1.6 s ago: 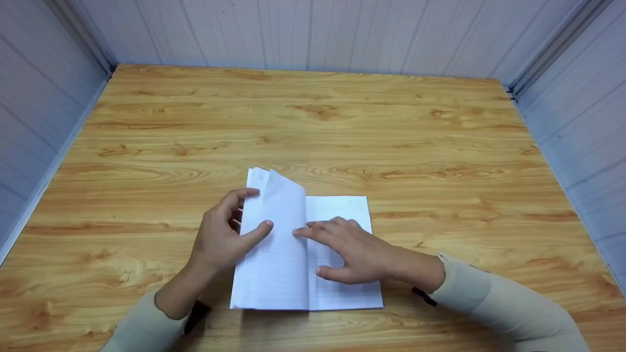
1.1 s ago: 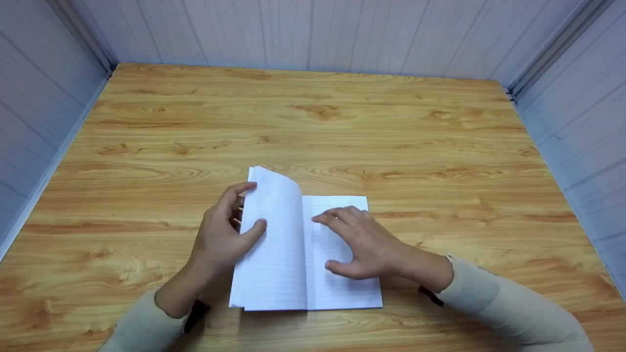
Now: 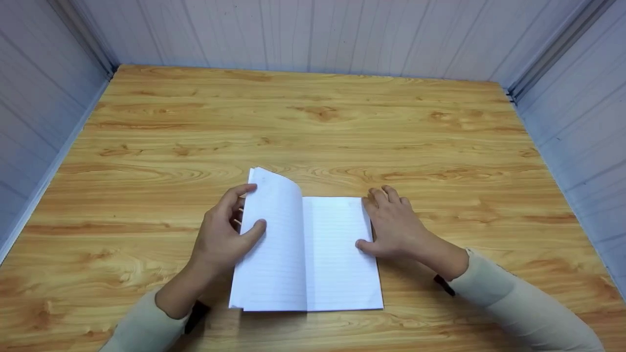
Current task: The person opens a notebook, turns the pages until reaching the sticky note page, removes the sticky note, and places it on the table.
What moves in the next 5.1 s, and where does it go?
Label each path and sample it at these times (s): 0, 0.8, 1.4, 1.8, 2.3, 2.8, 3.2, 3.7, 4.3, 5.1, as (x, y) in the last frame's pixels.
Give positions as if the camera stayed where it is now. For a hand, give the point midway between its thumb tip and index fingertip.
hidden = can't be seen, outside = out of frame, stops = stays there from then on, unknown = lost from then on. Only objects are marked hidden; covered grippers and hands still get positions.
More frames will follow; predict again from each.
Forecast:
left hand: (257, 203) (256, 203) (256, 203) (256, 203) (257, 203) (257, 206) (258, 207) (265, 212) (262, 209) (258, 208)
right hand: (356, 219) (354, 219) (350, 221) (354, 217) (347, 214) (328, 225) (316, 233) (306, 249) (321, 234) (356, 215)

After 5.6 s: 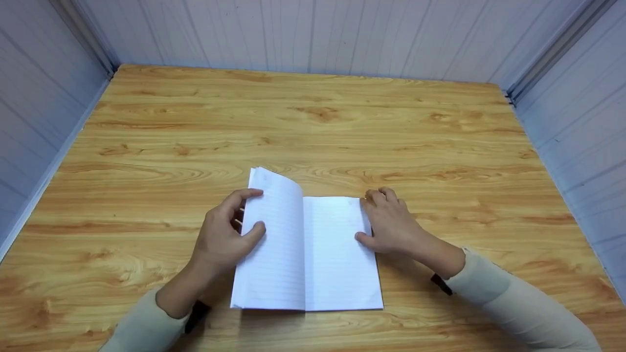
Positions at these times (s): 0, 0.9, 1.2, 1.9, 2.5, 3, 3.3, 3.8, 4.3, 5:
green sticky note: hidden hidden hidden (330, 245) (330, 245) (332, 243) (331, 240) (329, 231) (331, 224) (378, 201)
left hand: (259, 208) (258, 207) (257, 208) (263, 207) (261, 207) (257, 205) (248, 205) (235, 209) (230, 215) (229, 218)
right hand: (356, 216) (351, 215) (342, 213) (315, 231) (296, 251) (321, 242) (322, 240) (326, 231) (332, 221) (373, 201)

